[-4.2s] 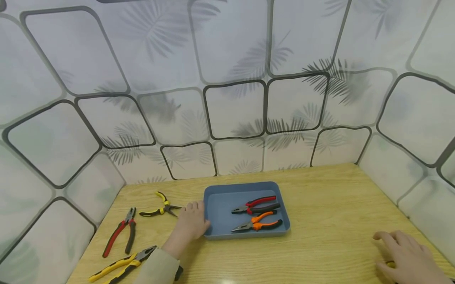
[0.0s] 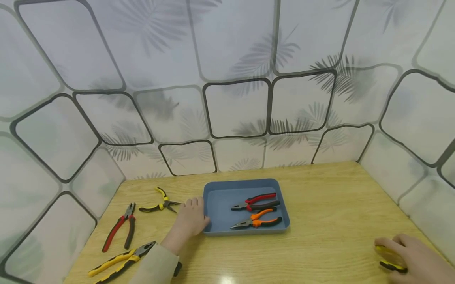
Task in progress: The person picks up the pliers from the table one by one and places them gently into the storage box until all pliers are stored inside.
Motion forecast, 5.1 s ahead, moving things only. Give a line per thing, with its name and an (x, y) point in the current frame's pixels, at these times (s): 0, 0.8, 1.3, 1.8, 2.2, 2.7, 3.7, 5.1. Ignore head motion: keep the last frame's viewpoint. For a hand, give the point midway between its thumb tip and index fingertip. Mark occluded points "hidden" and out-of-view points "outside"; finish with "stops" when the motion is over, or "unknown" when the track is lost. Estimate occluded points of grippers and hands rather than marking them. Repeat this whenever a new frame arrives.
yellow and black long-nose pliers: (401, 262) (394, 251) (387, 245) (378, 236) (371, 233) (362, 229) (348, 220) (330, 213)
right hand: (379, 259) (370, 247) (363, 241) (352, 234) (347, 231) (340, 227) (328, 220) (311, 213)

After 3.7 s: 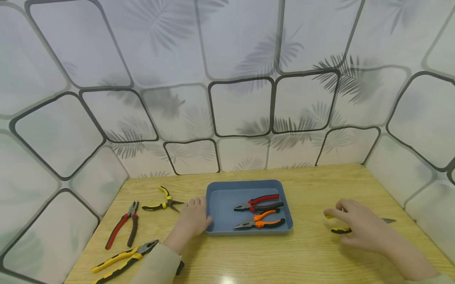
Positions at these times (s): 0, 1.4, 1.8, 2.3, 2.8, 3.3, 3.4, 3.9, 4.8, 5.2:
yellow and black long-nose pliers: (353, 226) (334, 217) (329, 215) (322, 213) (315, 212) (309, 210) (308, 209) (302, 207) (288, 205) (284, 203)
right hand: (332, 224) (315, 216) (310, 214) (303, 213) (297, 212) (292, 209) (291, 209) (284, 208) (273, 206) (270, 206)

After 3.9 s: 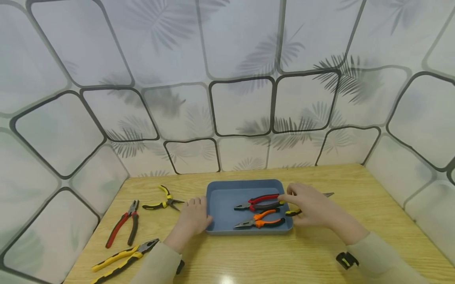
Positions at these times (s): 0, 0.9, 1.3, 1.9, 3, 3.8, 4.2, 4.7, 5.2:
yellow and black long-nose pliers: (302, 207) (288, 204) (284, 203) (275, 202) (260, 203) (253, 201) (253, 199) (254, 197) (251, 195)
right hand: (285, 208) (273, 205) (270, 205) (262, 205) (248, 206) (241, 202) (241, 200) (241, 197) (244, 190)

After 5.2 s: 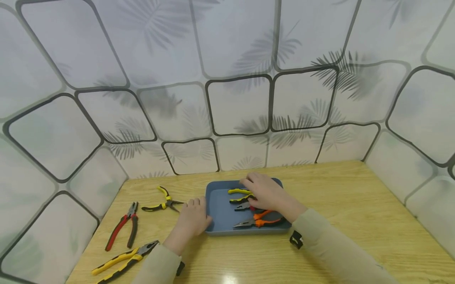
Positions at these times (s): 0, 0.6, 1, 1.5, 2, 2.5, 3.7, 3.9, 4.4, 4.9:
right hand: (243, 190) (248, 192) (253, 192) (260, 192) (267, 191) (273, 188) (282, 190) stops

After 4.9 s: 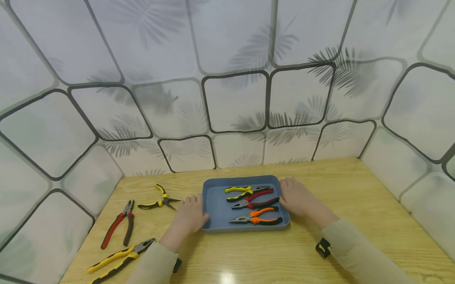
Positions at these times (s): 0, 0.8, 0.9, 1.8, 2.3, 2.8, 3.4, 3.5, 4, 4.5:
left hand: (204, 206) (203, 206) (203, 206) (203, 205) (202, 207) (200, 209) (194, 209) (193, 208) (185, 205) (177, 201)

